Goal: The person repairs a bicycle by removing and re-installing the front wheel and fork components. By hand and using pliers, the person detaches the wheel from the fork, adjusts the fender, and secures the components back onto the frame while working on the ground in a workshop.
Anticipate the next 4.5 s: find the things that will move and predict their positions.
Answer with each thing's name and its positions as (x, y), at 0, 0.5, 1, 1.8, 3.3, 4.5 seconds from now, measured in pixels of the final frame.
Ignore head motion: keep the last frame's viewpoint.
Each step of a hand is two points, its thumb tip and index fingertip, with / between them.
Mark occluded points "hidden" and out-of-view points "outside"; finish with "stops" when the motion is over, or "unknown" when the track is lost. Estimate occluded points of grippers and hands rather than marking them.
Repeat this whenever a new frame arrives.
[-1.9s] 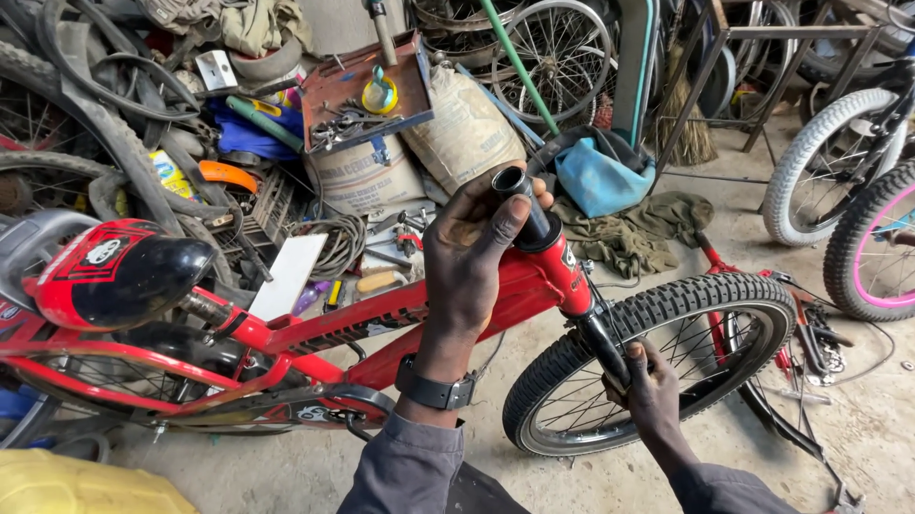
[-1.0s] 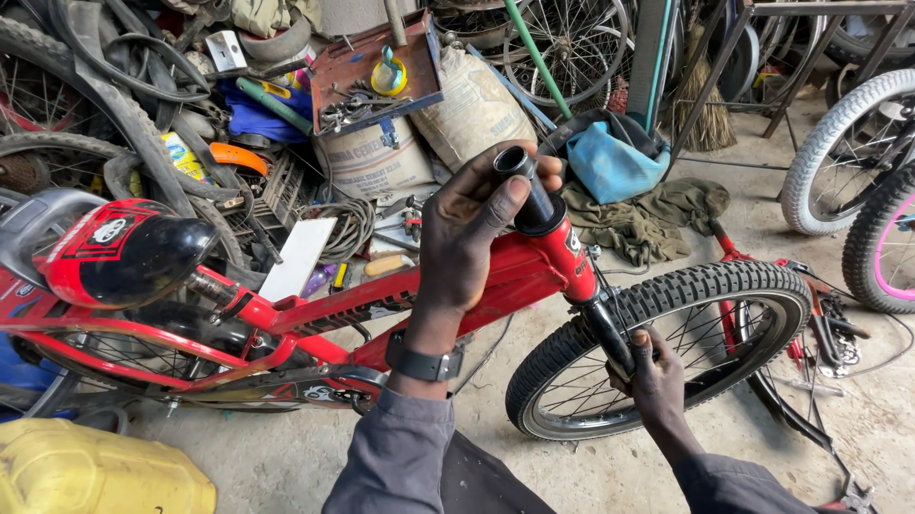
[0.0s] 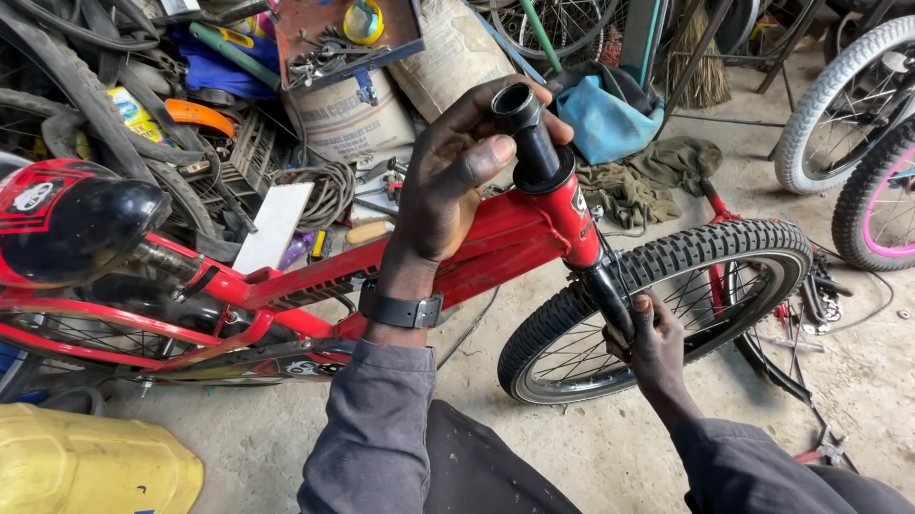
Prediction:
red children's bicycle: (369, 283) (367, 281) (361, 281) (325, 298) (319, 316) (336, 293)
black front wheel with fork: (655, 311) (655, 320) (653, 319) (585, 376) stops
black headset locknut: (515, 104) (515, 110) (515, 118) (508, 122) (497, 129) (505, 124)
left hand: (507, 149)/(544, 102) (515, 133)/(562, 82) (528, 130)/(531, 94) (539, 125)/(504, 108) (542, 141)/(496, 111) (562, 471)/(575, 390)
right hand: (639, 298)/(624, 309) (642, 301)/(633, 329) (636, 294)/(618, 295) (646, 156)/(601, 119) (570, 149)/(518, 206) (563, 158)/(526, 202)

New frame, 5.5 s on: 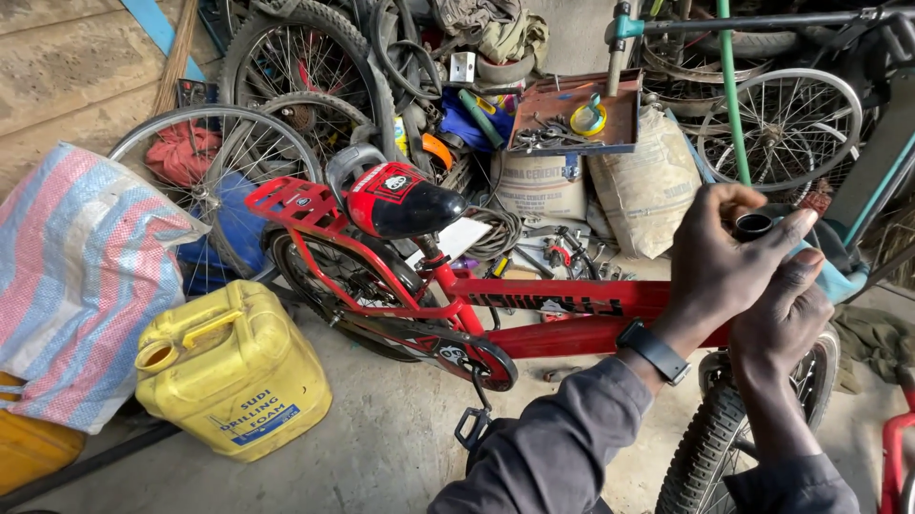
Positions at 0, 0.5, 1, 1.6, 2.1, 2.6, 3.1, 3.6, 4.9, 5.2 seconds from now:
red children's bicycle: (536, 303) (538, 301) (543, 305) (542, 305) (540, 303) (557, 306) (606, 311) (616, 293) (535, 303) (537, 304)
black front wheel with fork: (751, 435) (751, 435) (751, 435) (751, 435) (751, 435) (751, 435) (751, 435) (811, 456) (745, 438) (749, 436)
black headset locknut: (752, 226) (745, 227) (753, 229) (758, 228) (754, 224) (772, 238) (767, 227) (754, 229) stops
left hand: (806, 222)/(762, 215) (772, 242)/(748, 218) (765, 246)/(772, 215) (774, 246)/(775, 214) (772, 244)/(775, 213) (801, 239)/(795, 228) (798, 240)/(797, 230) (717, 443)/(712, 424) (716, 482)/(723, 460) (720, 476)/(726, 460)
right hand: (811, 258)/(757, 276) (808, 259)/(744, 272) (813, 258)/(749, 280) (816, 254)/(750, 279) (814, 254)/(753, 271) (823, 267)/(786, 266) (800, 417)/(796, 414) (746, 457)/(767, 439) (698, 420)/(741, 407) (698, 421)/(742, 406)

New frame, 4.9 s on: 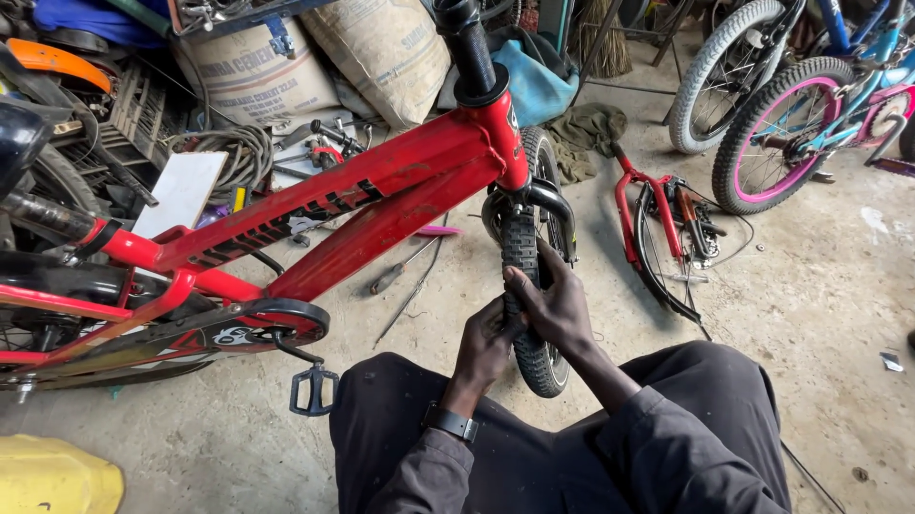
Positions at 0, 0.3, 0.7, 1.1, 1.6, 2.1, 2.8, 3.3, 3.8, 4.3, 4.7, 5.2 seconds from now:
red children's bicycle: (286, 228) (288, 229) (291, 223) (288, 223) (283, 228) (300, 225) (320, 218) (335, 220) (343, 214) (342, 216) (351, 230) (327, 220)
black front wheel with fork: (540, 264) (542, 260) (547, 258) (544, 258) (544, 258) (566, 245) (613, 249) (626, 255) (631, 256) (627, 257) (631, 256) (622, 252)
left hand: (532, 313)/(531, 291) (533, 307)/(533, 288) (533, 305)/(535, 290) (525, 305)/(531, 290) (523, 310)/(523, 296) (528, 306)/(499, 278) (502, 277)/(472, 259) (507, 281)/(478, 259) (506, 277)/(483, 258) (512, 279)/(482, 255) (510, 259)/(491, 244) (510, 264)/(481, 248)
right hand: (500, 269)/(528, 236) (500, 270)/(528, 234) (501, 268)/(531, 234) (503, 268)/(528, 234) (602, 236)/(584, 247) (580, 244)/(571, 232) (569, 280)/(573, 257) (570, 287)/(577, 265) (576, 287)/(580, 266) (569, 289)/(576, 266) stops

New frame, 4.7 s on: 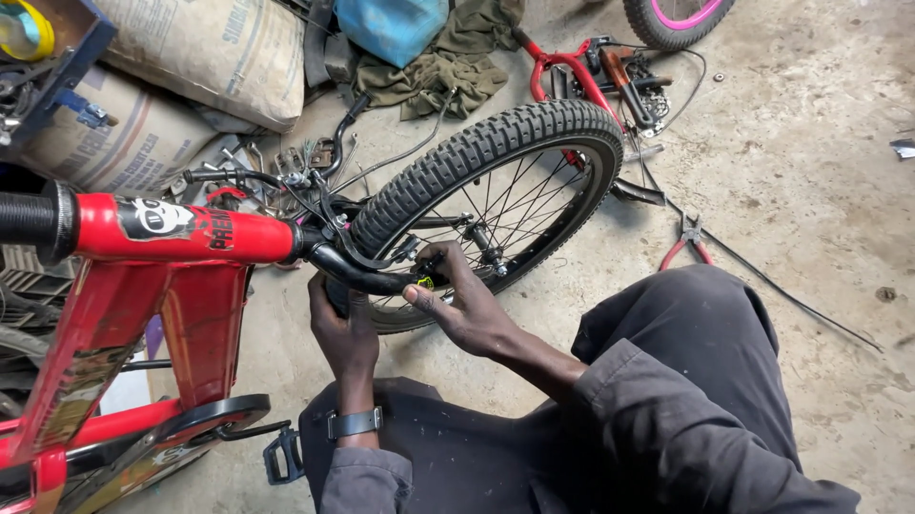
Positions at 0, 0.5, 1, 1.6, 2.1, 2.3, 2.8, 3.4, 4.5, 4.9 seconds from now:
red children's bicycle: (86, 378) (69, 371) (70, 377) (51, 400) outside outside outside outside outside outside
black front wheel with fork: (479, 217) (475, 213) (481, 217) (458, 227) (455, 240) stops
left hand: (356, 275)/(336, 263) (356, 282)/(330, 271) (359, 287)/(315, 259) (330, 297)/(309, 262) outside outside outside outside outside outside
right hand: (408, 289)/(419, 257) (405, 288)/(416, 256) (407, 291)/(418, 254) (311, 252)/(302, 209) (2, 276)/outside (58, 262)/(29, 190) (61, 276)/(23, 208) (84, 243)/(64, 165) (32, 252)/(21, 163) outside

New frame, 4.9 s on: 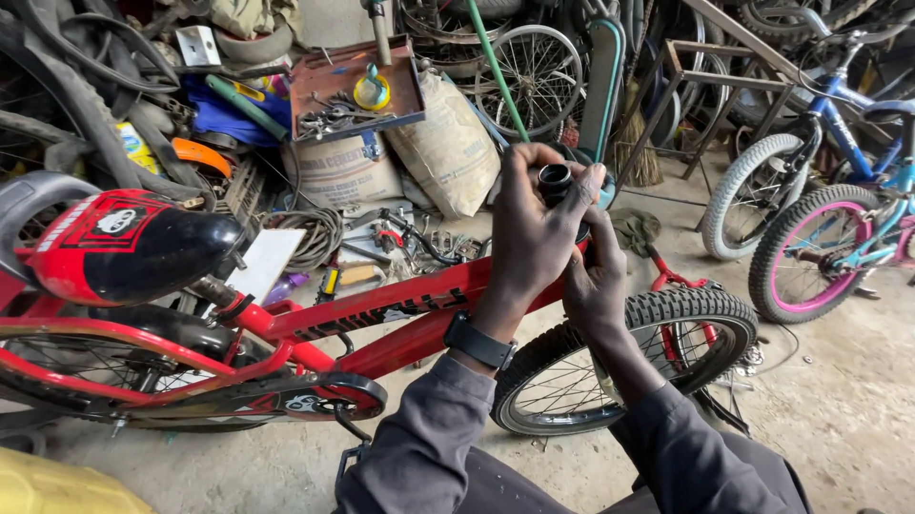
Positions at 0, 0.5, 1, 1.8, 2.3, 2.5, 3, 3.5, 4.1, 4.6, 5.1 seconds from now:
red children's bicycle: (386, 314) (395, 312) (380, 317) (386, 312) (383, 312) (379, 317) (378, 318) (383, 314) (381, 313) (390, 314) (409, 314)
left hand: (593, 172)/(560, 165) (607, 169)/(576, 158) (591, 192)/(567, 165) (593, 178)/(594, 170) (593, 182)/(562, 154) (591, 173)/(562, 144) (576, 192)/(542, 176) (581, 170)/(543, 167) (570, 186)/(545, 149) (589, 183)/(590, 156) (613, 159)/(555, 164)
right hand: (562, 239)/(568, 196) (562, 241)/(570, 201) (553, 249)/(570, 208) (569, 240)/(569, 206) (570, 229)/(569, 197) (557, 221)/(566, 201) (566, 215)/(570, 206) (579, 216)/(568, 194) (563, 232)/(567, 199) (569, 231)/(577, 200) (569, 241)/(574, 200)

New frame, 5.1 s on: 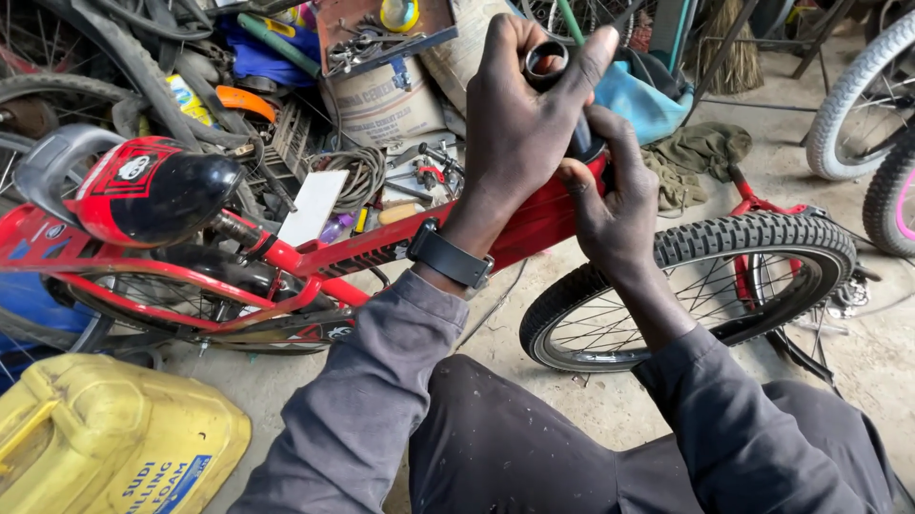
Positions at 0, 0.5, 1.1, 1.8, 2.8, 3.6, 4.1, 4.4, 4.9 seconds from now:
red children's bicycle: (379, 254) (407, 243) (399, 248) (406, 241) (395, 249) (456, 230) (495, 218) (507, 219) (507, 219)
black front wheel with fork: (689, 293) (689, 293) (684, 291) (680, 291) (676, 294) (659, 292) (658, 292) (665, 298) (664, 300)
black headset locknut: (546, 63) (476, 261) (562, 337) (562, 348) hidden (611, 384) stops
left hand: (607, 46)/(541, 64) (513, 231)/(500, 239) (577, 318)/(565, 307) (603, 334)/(575, 290) (587, 318)/(563, 281) (601, 312)/(576, 272) (587, 307)/(572, 274) (588, 300)/(573, 272) (593, 300)/(569, 268)
right hand: (564, 165)/(582, 112) (564, 160)/(581, 115) (642, 243)/(636, 240) (591, 331)/(578, 330) (587, 394)/(589, 381) (762, 213)/(764, 199) (765, 192)/(767, 207) (767, 209)/(779, 230) (763, 209)/(773, 229)

